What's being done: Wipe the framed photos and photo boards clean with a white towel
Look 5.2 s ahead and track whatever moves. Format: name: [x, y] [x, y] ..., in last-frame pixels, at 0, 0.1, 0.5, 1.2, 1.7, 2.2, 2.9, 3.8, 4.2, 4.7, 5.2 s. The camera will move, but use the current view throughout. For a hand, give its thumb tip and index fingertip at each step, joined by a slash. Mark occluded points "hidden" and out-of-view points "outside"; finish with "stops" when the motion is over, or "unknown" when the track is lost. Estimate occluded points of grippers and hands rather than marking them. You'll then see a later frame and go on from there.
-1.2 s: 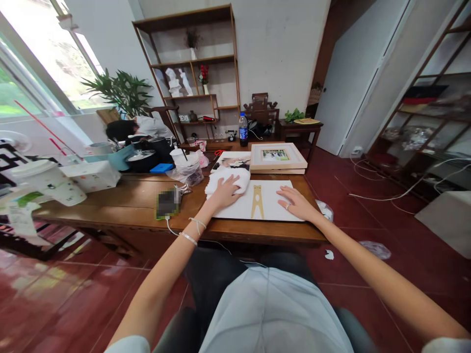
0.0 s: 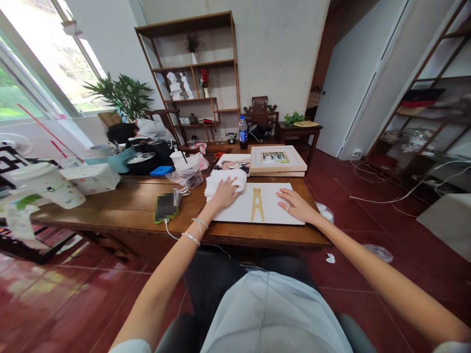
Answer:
white towel: [225, 184] [226, 184] [228, 214] [238, 182] [247, 211] [250, 184] [269, 218] [269, 218] [261, 187] [266, 184] [218, 186]
left hand: [240, 192]/[239, 190] [240, 192]/[240, 190] [244, 226]/[247, 224] [257, 191]/[256, 187] [266, 231]/[267, 229] [269, 194]/[269, 190] [293, 238]/[291, 229] [293, 236]/[291, 223] [275, 201]/[279, 197] [275, 193]/[277, 193] [222, 195]/[227, 195]
right hand: [280, 203]/[275, 195] [280, 203]/[275, 195] [279, 203]/[275, 194] [280, 203]/[275, 194] [280, 203]/[275, 194] [280, 203]/[276, 195] [287, 198]/[279, 194] stops

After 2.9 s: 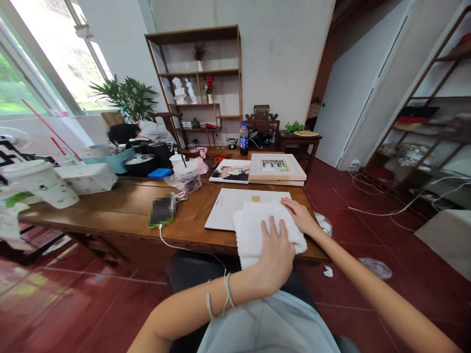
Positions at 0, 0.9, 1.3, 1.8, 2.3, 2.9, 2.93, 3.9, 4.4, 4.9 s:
white towel: [266, 228] [267, 228] [259, 195] [265, 192] [216, 192] [262, 194] [263, 194] [220, 213] [223, 208] [227, 204]
left hand: [290, 251]/[289, 241] [290, 248]/[289, 235] [273, 211]/[278, 206] [273, 202]/[275, 202] [220, 201]/[225, 202] [270, 206]/[276, 203] [272, 207]/[278, 203] [224, 236]/[232, 240] [234, 225]/[238, 226] [244, 217]/[242, 218]

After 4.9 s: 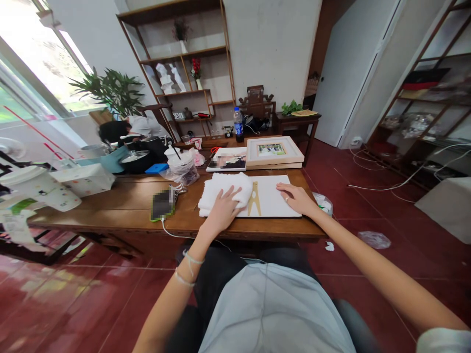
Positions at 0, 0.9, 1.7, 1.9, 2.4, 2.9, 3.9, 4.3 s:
white towel: [225, 192] [237, 178] [251, 193] [251, 181] [262, 202] [257, 187] [219, 180] [237, 187]
left hand: [242, 203]/[241, 204] [256, 184]/[254, 183] [275, 204]/[272, 201] [275, 189]/[271, 187] [285, 215]/[283, 209] [280, 201]/[277, 198] [235, 183]/[234, 185] [256, 198]/[255, 197]

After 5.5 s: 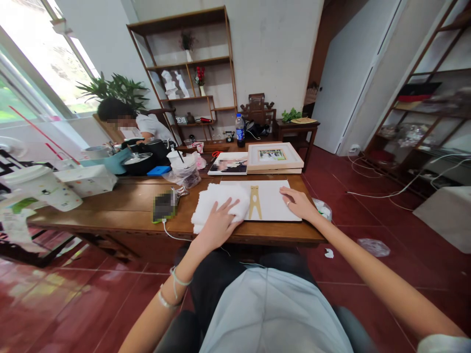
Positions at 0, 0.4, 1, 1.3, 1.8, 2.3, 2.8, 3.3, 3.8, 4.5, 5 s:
white towel: [220, 205] [222, 200] [234, 188] [238, 208] [241, 185] [250, 195] [257, 193] [258, 187] [263, 211] [259, 196] [253, 206]
left hand: [241, 221]/[238, 224] [243, 212]/[241, 214] [253, 201]/[249, 203] [260, 229]/[257, 233] [260, 192]/[257, 191] [272, 211]/[270, 211] [278, 210]/[274, 208] [278, 199]/[275, 196] [289, 228]/[285, 219] [280, 209]/[276, 206] [276, 220]/[273, 218]

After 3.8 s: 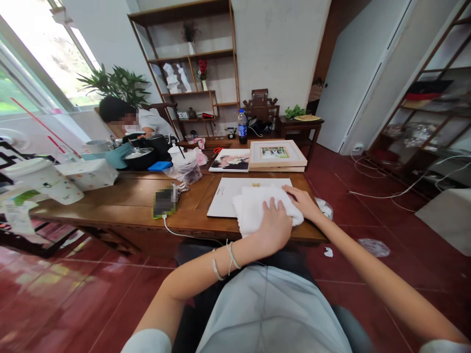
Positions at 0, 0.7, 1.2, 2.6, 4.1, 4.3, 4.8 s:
white towel: [265, 209] [261, 194] [255, 204] [239, 187] [219, 185] [215, 196] [219, 199]
left hand: [291, 227]/[286, 218] [282, 208]/[277, 204] [278, 219]/[275, 216] [257, 200]/[257, 197] [232, 197]/[234, 195] [229, 209]/[232, 208] [233, 211]/[236, 210]

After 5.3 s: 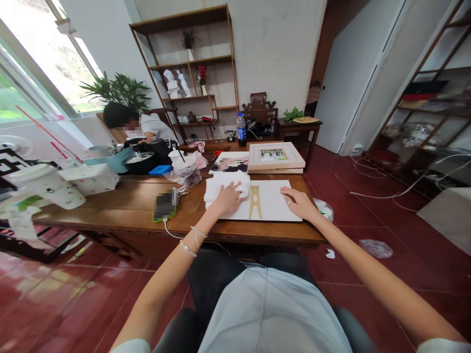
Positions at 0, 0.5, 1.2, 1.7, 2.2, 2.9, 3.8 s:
white towel: [227, 186] [218, 209] [271, 181] [251, 181] [227, 186] [227, 204] [228, 204]
left hand: [243, 198]/[243, 198] [233, 222]/[234, 224] [293, 187]/[286, 190] [261, 187]/[260, 191] [243, 195]/[243, 194] [247, 218]/[245, 221] [243, 223]/[240, 229]

